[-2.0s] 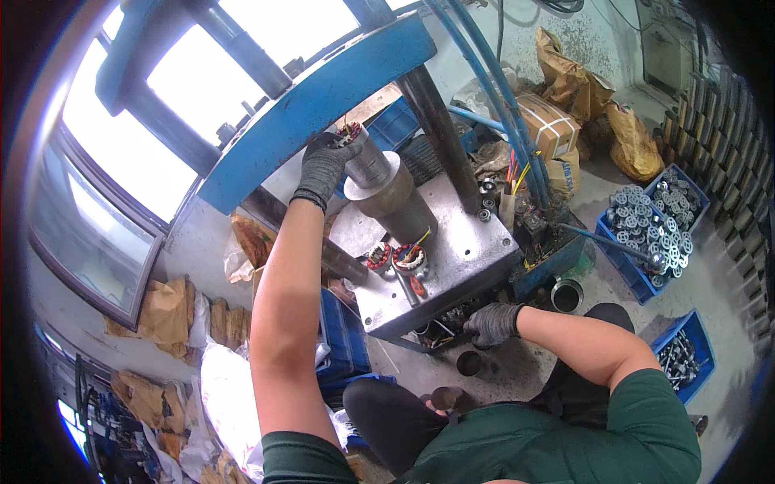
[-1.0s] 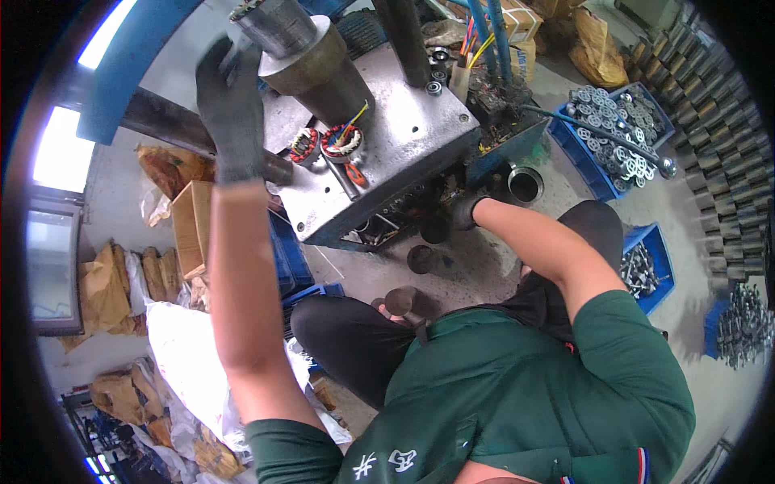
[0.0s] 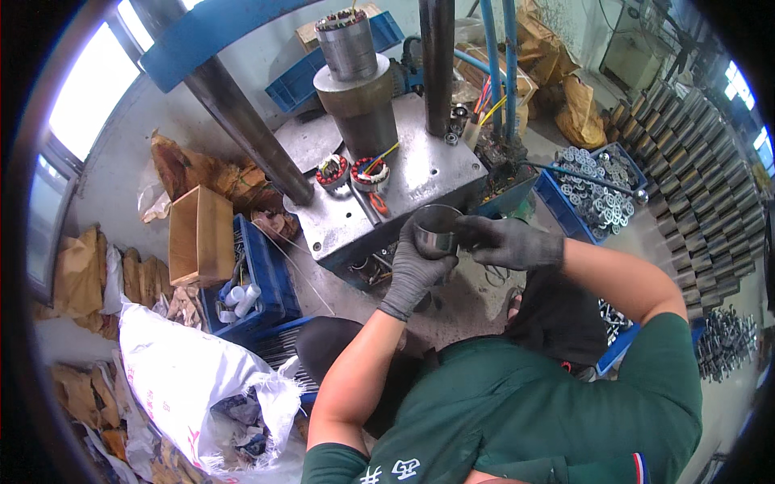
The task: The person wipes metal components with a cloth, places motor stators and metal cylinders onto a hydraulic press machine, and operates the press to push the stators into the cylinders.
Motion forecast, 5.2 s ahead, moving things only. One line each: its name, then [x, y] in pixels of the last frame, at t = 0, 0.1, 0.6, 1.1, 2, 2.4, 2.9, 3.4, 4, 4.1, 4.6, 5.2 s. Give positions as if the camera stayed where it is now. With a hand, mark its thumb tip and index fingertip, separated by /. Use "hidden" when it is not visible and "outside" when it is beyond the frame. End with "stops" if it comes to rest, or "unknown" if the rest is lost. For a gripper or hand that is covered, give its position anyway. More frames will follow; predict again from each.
shiny steel cylinder: [436, 232] [423, 239] [334, 202] [275, 88] outside outside outside [318, 3] [318, 10] [319, 12] [325, 11] [329, 16]
blue press lever with ball knob: [586, 178] [586, 178] [571, 159] [559, 124] [557, 127] [559, 127] [567, 136] [570, 157] [564, 198] [563, 198] [566, 196] [567, 180]
left hand: [452, 256]/[422, 218] [420, 241]/[412, 219] [298, 210]/[338, 183] [277, 92]/[275, 82] [408, 25]/outside [387, 22]/outside [342, 0]/outside [341, 1]/[298, 0] [356, 43]/[311, 34] stops
right hand: [482, 255]/[471, 237] [528, 230]/[514, 211] [612, 145]/[614, 135] [570, 53]/[580, 26] [569, 63]/[571, 63] [567, 66]/[570, 66] [585, 90]/[581, 85] [609, 147]/[608, 144] [598, 260]/[598, 254] [597, 258]/[598, 253] [600, 250]/[604, 246] [611, 210]/[606, 201]

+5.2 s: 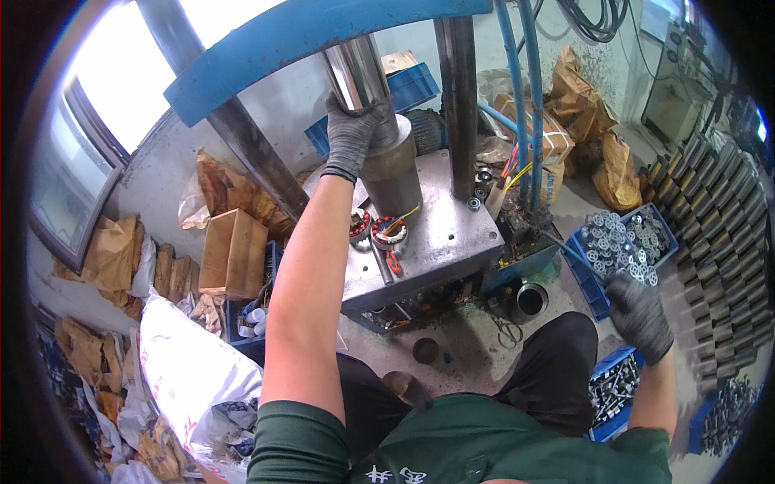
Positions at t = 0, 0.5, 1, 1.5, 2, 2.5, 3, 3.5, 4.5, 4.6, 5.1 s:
shiny steel cylinder: [357, 74] [355, 72] [355, 76] [357, 83] [360, 90] [363, 97] [366, 101] [367, 103] stops
blue press lever with ball knob: [579, 258] [577, 234] [576, 274] [578, 274] [576, 273] [580, 269] [580, 271] [579, 268] [579, 266] [578, 262] [579, 254]
left hand: [387, 103]/[344, 88] [391, 104]/[341, 86] [377, 97]/[347, 88] [378, 103]/[348, 96] [378, 104]/[346, 91] [381, 108]/[350, 99] [382, 110]/[355, 107] stops
right hand: [617, 295]/[613, 286] [620, 231]/[609, 206] [597, 340]/[601, 335] [595, 345]/[593, 333] [592, 347]/[592, 321] [606, 334]/[603, 324] [608, 331]/[601, 323] [609, 327]/[600, 320] [611, 320]/[601, 312] [613, 313]/[604, 302] [621, 275]/[616, 264]

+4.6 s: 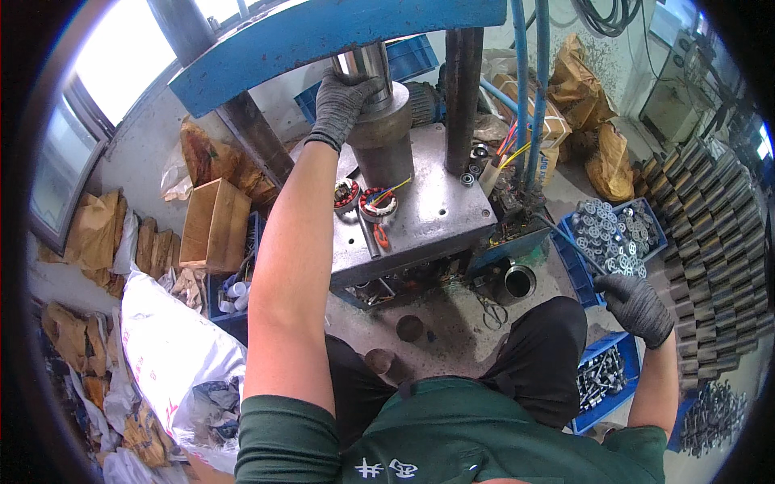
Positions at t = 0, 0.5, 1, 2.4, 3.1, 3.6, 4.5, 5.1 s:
shiny steel cylinder: [364, 73] [365, 73] [360, 73] [349, 219] [305, 208] [348, 205] [618, 370] [571, 445]
motor stator with wires: hidden hidden hidden [383, 234] hidden hidden [631, 378] [579, 446]
motor stator with wires: [379, 203] [379, 203] [379, 203] [379, 203] [379, 203] [374, 201] [366, 196] [360, 192]
blue press lever with ball knob: [575, 247] [577, 239] [578, 180] [613, 259] stops
left hand: [379, 81]/[354, 77] [380, 83]/[349, 74] [380, 93]/[343, 74] [359, 220]/[355, 208] [316, 219]/[308, 201] [374, 229]/[342, 198] [364, 211]/[354, 186] [364, 207]/[360, 186]
right hand: [607, 302]/[597, 290] [618, 264]/[613, 253] [586, 90]/[599, 80] [371, 260]/[378, 202] [384, 110]/[406, 80] [374, 106]/[402, 80] [621, 390]/[623, 384] [573, 446]/[568, 448]

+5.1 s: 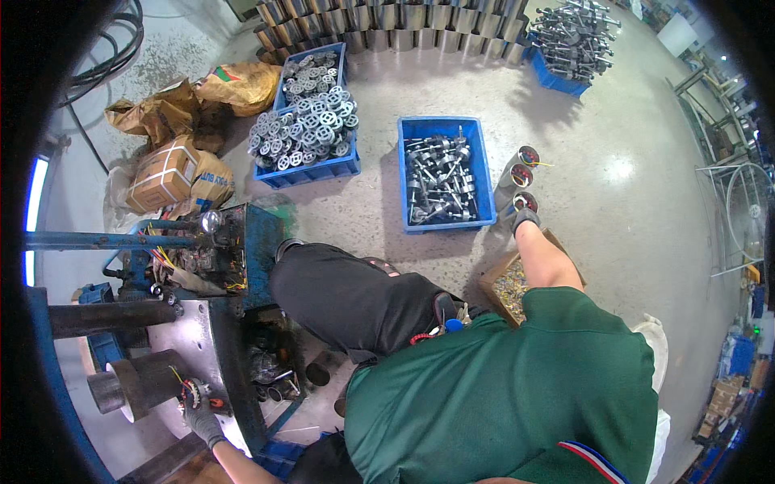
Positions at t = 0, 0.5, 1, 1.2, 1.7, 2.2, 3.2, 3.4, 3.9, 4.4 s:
motor stator with wires: [191, 394] [175, 409] [99, 414] [86, 393] [91, 388] [91, 391] [91, 394] [90, 394] hidden hidden
blue press lever with ball knob: [208, 232] [210, 235] [212, 237] [190, 261] [182, 223] [185, 218] [218, 221] [215, 225] [235, 189] [235, 189]
left hand: [204, 393]/[189, 390] [201, 411]/[190, 406] [117, 414]/[106, 420] [93, 388]/[83, 390] [98, 389]/[95, 393] [98, 392]/[94, 394] [102, 394]/[95, 399] [94, 389]/[88, 388] [220, 431]/[211, 430] [226, 423]/[215, 421]
right hand: [519, 210]/[520, 215] [500, 197]/[505, 202] [223, 198]/[213, 190] [177, 250]/[172, 238] [121, 199]/[119, 186] [123, 199]/[120, 184] [188, 216]/[182, 204] [182, 230]/[173, 224] [306, 361]/[298, 361] [326, 373]/[322, 366]

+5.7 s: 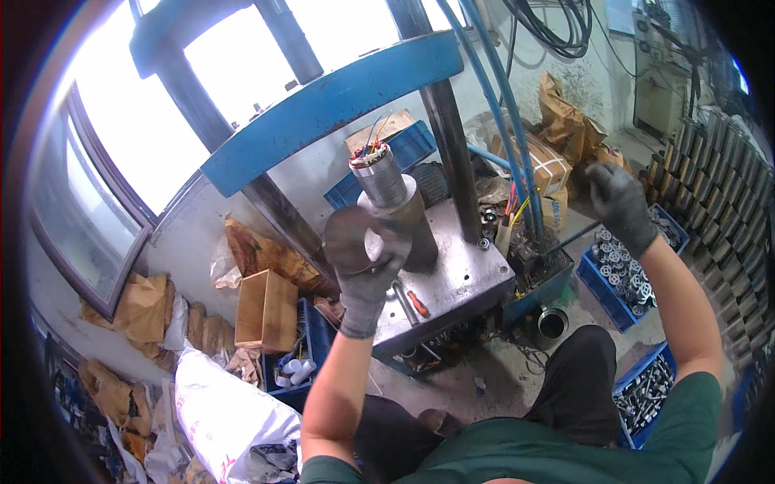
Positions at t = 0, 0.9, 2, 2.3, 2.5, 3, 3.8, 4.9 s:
shiny steel cylinder: [360, 242] [404, 119] [348, 129] [353, 130] [351, 133] [354, 135] [355, 135] [360, 144]
blue press lever with ball knob: [579, 236] [566, 225] [571, 244] [572, 247] [574, 251] [586, 285] stops
left hand: [400, 257]/[369, 225] [412, 146]/[387, 95] [365, 121]/[340, 121] [372, 126]/[342, 126] [370, 127]/[341, 129] [387, 160]/[351, 152] [384, 168]/[364, 164] [392, 169]/[359, 158]
right hand: [592, 185]/[592, 176] [560, 159]/[567, 148] [588, 207]/[592, 187] [593, 217]/[597, 197] [600, 236]/[602, 215] [614, 342]/[615, 332] [610, 335]/[618, 332] [612, 334]/[619, 332]

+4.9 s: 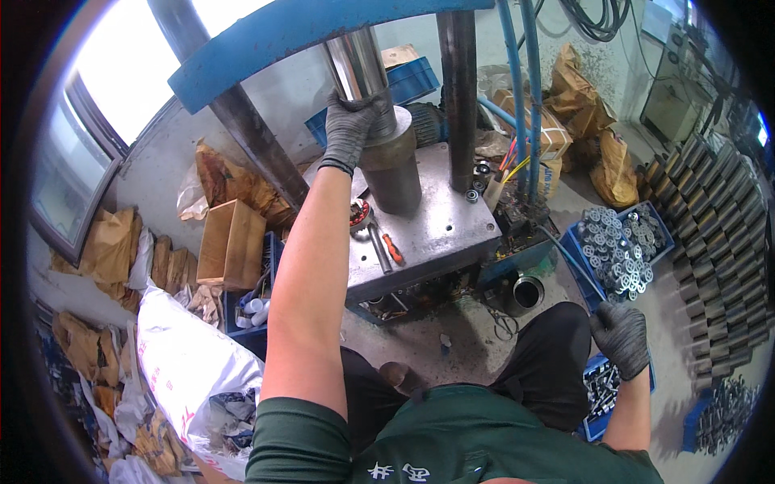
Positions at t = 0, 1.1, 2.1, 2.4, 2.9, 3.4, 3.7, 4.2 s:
shiny steel cylinder: [356, 68] [362, 83] [366, 93] [368, 95] stops
blue press lever with ball knob: [574, 264] [575, 263] [578, 256] [579, 257] [579, 259] [579, 255] [575, 244] [573, 239]
left hand: [387, 98]/[352, 83] [375, 102]/[353, 90] stops
right hand: [596, 320]/[603, 320] [596, 318]/[603, 318] [605, 313]/[600, 304] [606, 312]/[600, 303] [610, 309]/[601, 298] [614, 301]/[604, 292] [618, 272]/[610, 264] [617, 270]/[611, 256]

